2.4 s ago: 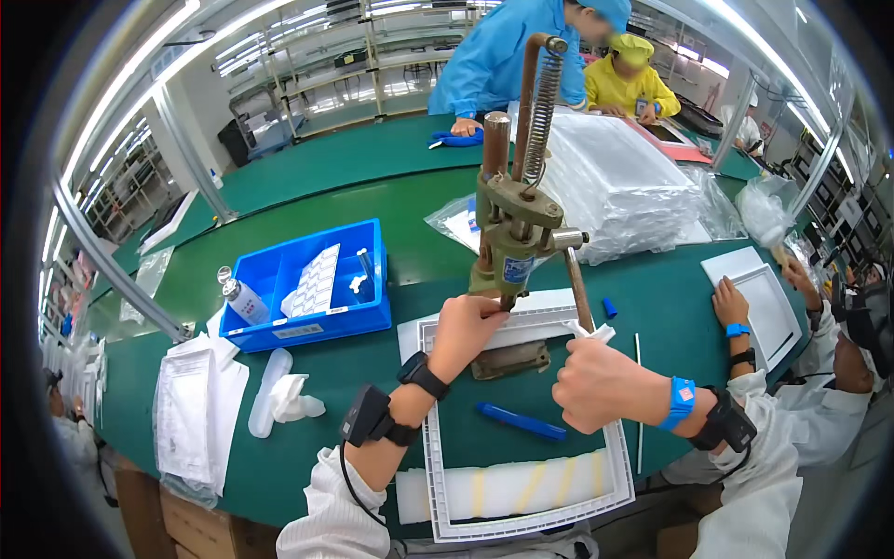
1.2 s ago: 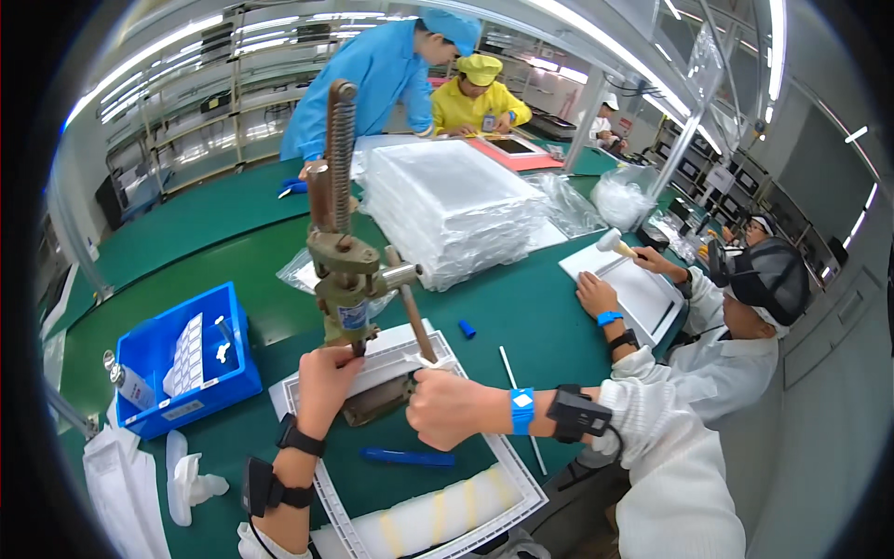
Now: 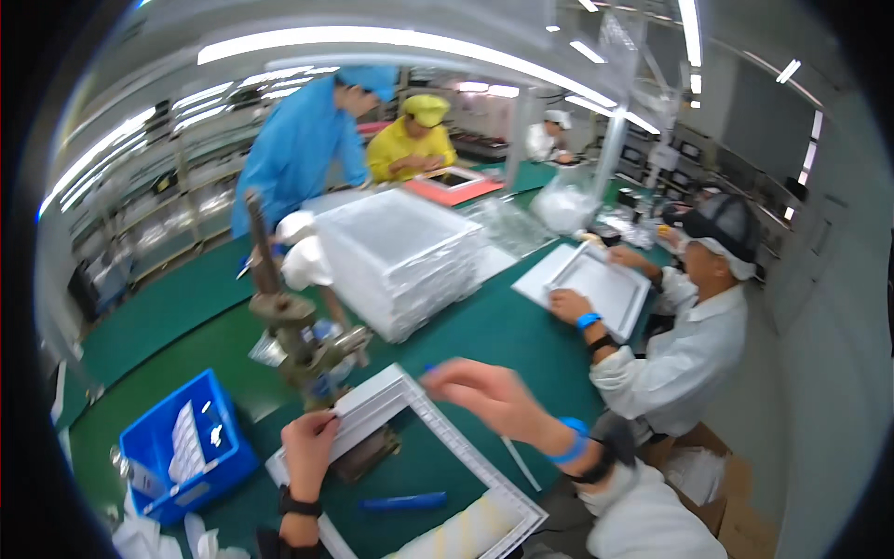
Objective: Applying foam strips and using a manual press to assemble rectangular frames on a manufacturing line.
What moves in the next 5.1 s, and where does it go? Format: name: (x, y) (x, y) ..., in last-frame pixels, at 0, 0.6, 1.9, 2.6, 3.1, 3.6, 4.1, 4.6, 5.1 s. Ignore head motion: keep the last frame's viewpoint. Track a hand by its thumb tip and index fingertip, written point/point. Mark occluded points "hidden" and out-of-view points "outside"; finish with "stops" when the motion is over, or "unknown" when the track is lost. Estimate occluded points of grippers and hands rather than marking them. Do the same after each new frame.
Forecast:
white rectangular plastic frame: (412, 482) (417, 494) (405, 490) (402, 487) (395, 497) (395, 496) (394, 492) (393, 482) (397, 481)
small dark metal piece: (335, 415) (343, 405) outside (338, 554) (330, 554) (330, 550) (333, 550) (331, 538) (347, 462)
left hand: (336, 422)/(332, 416) (344, 413)/(340, 405) outside outside/(338, 556) outside/(334, 557) (332, 556)/(329, 553) (335, 558)/(331, 551) (336, 546)/(332, 539) (347, 464)/(343, 457)
right hand: (451, 391)/(434, 382) (544, 485)/(534, 482) (422, 383)/(423, 375) (415, 370)/(411, 379) (428, 377)/(421, 393) (416, 383)/(415, 397) (416, 393)/(414, 393) (417, 385)/(420, 384) (424, 380)/(426, 382)

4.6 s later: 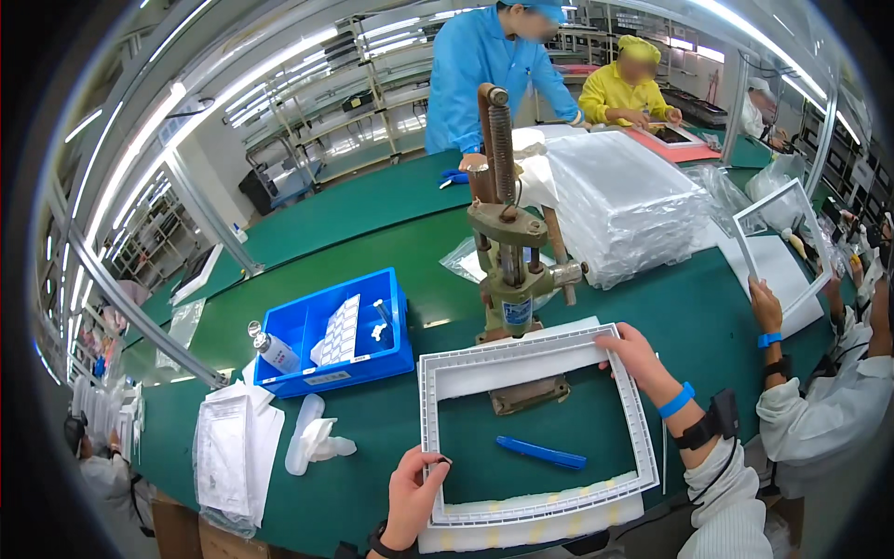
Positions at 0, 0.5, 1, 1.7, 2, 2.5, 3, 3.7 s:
press lever with cloth-wrapped handle: (543, 194) (543, 194) (543, 194) (543, 194) (543, 194) (542, 192) (554, 199) (611, 308)
small dark metal piece: (444, 460) (500, 394) (511, 381) (504, 343) (513, 341) stops
left hand: (445, 469)/(444, 461) (498, 396)/(498, 388) (511, 386)/(511, 377) (503, 345)/(503, 341) (515, 345)/(508, 345) (517, 350)/(511, 346) (513, 351)/(509, 347) (515, 348)/(505, 341)
right hand: (597, 339)/(599, 338) (606, 336)/(606, 338) (604, 337)/(601, 334) (600, 342)/(598, 336) (624, 264)/(629, 245) (526, 137)/(531, 127) (539, 119)/(539, 120) (620, 322)/(639, 302)

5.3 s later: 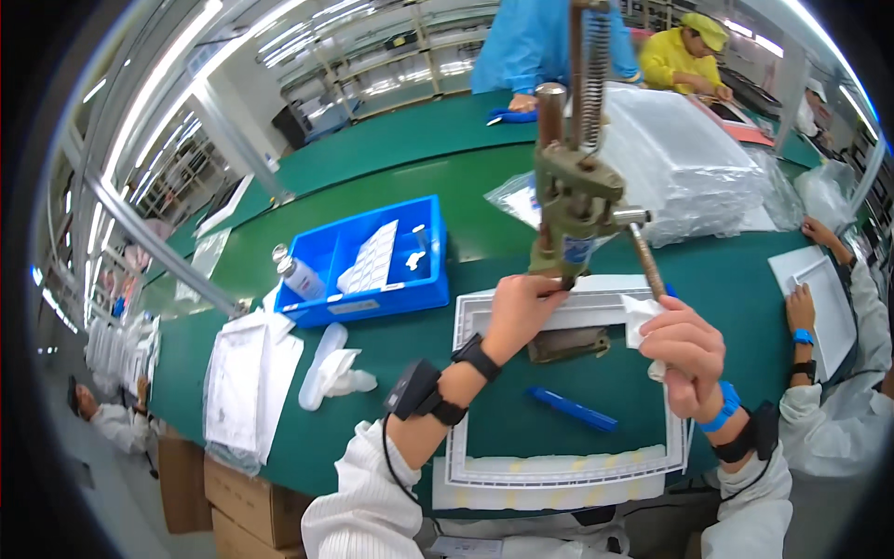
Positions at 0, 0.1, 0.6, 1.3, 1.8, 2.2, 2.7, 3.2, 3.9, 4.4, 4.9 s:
press lever with cloth-wrapped handle: (657, 293) (656, 290) (658, 297) (643, 307) (643, 304) (641, 303) (641, 304) (642, 302) (671, 202) (617, 138) (617, 138)
small dark metal piece: (562, 289) (561, 291) (559, 290) (558, 295) (558, 293) (557, 293) (559, 293) (558, 292) (558, 290) (552, 283) (495, 312)
left hand: (563, 294)/(557, 287) (564, 295)/(558, 286) (562, 294)/(557, 285) (563, 295)/(557, 287) (564, 295)/(557, 287) (561, 295)/(559, 286) (562, 295)/(559, 286) (563, 294)/(560, 285) (561, 294)/(557, 286) (552, 292)/(549, 281) (491, 319)/(488, 308)
right hand: (669, 368)/(649, 352) (669, 372)/(644, 359) (660, 383)/(672, 384) (626, 377)/(637, 381) (625, 373)/(638, 379) (624, 369)/(637, 377) (620, 367)/(634, 373) (623, 367)/(635, 374) (703, 149)/(674, 138) (632, 94)/(626, 75) (700, 447)/(689, 443)

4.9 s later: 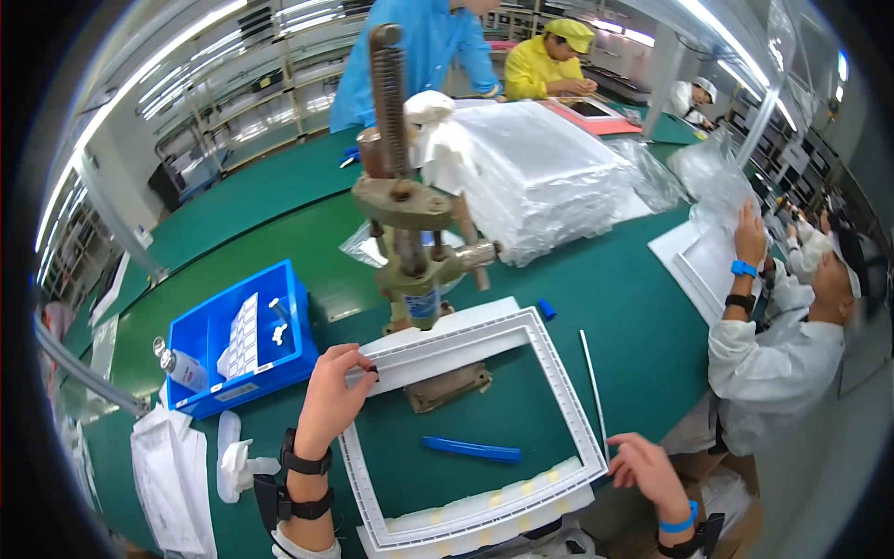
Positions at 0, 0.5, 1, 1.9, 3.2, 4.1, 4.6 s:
white rectangular plastic frame: (468, 430) (514, 466) (476, 467) (469, 452) stops
press lever with cloth-wrapped handle: (451, 175) (451, 175) (451, 175) (451, 175) (464, 169) (524, 298) (516, 320)
small dark metal piece: (373, 370) (389, 439) outside (410, 387) (425, 342) stops
left hand: (370, 378)/(365, 367) (386, 451)/(386, 439) outside (413, 399)/(408, 389) (429, 347)/(427, 331) stops
right hand: (623, 445)/(611, 443) (664, 416)/(649, 414) (552, 327)/(544, 334) (535, 218)/(534, 213) (453, 84)/(441, 80) (576, 307)/(560, 308) (555, 398)/(535, 400)

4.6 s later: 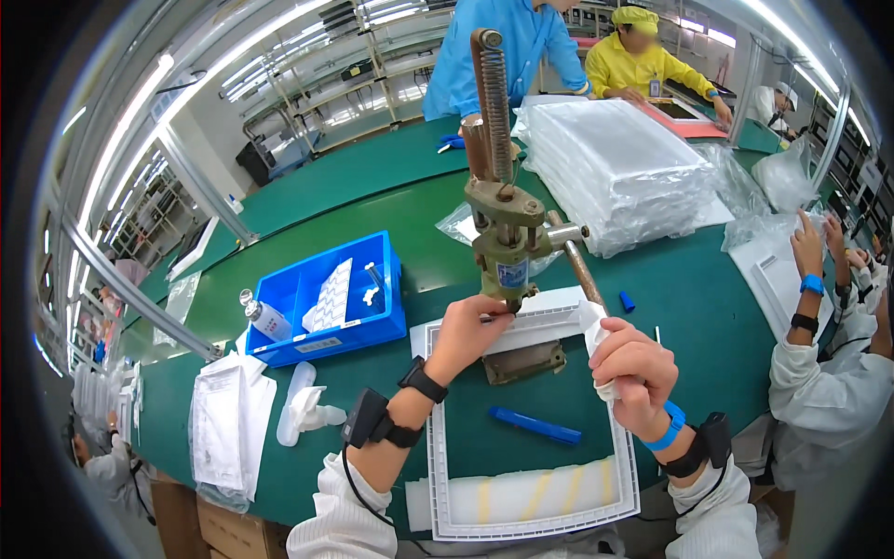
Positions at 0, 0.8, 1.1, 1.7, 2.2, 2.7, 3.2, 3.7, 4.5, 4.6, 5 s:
white rectangular plastic frame: (528, 423) (531, 423) (530, 426) (529, 425) (531, 426) (534, 425) (538, 406) (531, 395) (531, 394) (538, 396) (536, 420)
press lever with cloth-wrapped handle: (594, 302) (597, 306) (597, 307) (593, 312) (597, 317) (597, 317) (616, 314) (611, 300) (611, 302) (625, 300) (612, 259)
left hand: (508, 318)/(504, 309) (511, 320)/(505, 310) (510, 319)/(506, 310) (511, 319)/(506, 310) (508, 319)/(506, 309) (516, 320)/(509, 312) (532, 316)/(529, 308) (527, 312)/(526, 306) (528, 311)/(526, 307) (534, 310)/(531, 304) (517, 314)/(512, 304)
right hand: (619, 378)/(601, 376) (618, 381)/(601, 385) (620, 380)/(602, 384) (607, 388)/(593, 391) (588, 394)/(580, 394) (594, 395)/(605, 397) (605, 394)/(609, 388) (587, 386)/(590, 375) (597, 387)/(598, 377) (609, 392)/(615, 382) (639, 292)/(623, 294)

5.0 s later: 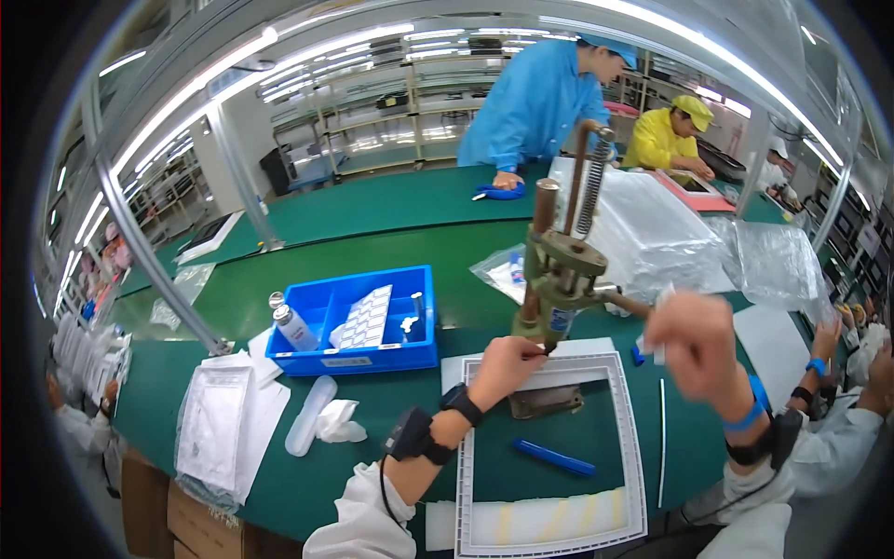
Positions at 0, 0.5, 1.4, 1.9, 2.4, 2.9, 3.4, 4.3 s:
press lever with cloth-wrapped handle: (651, 314) (591, 208) stops
blue pen-shaped tester: (555, 457) (555, 457) (558, 407) (560, 403) (524, 442) (511, 451) (523, 458) (511, 453)
small dark metal piece: (539, 355) (484, 363) (464, 429) (465, 432) (456, 425) (468, 437) stops
left hand: (542, 359)/(538, 350) (477, 366)/(478, 360) (461, 436)/(462, 429) (462, 438)/(463, 432) (451, 430)/(455, 423) (462, 443)/(466, 437) stops
right hand: (669, 341)/(659, 342) (640, 258)/(641, 226) (559, 391)/(543, 399) (562, 388)/(547, 397) (527, 452)/(521, 441) (512, 456)/(506, 447) (526, 464)/(525, 452) (510, 456)/(514, 451)

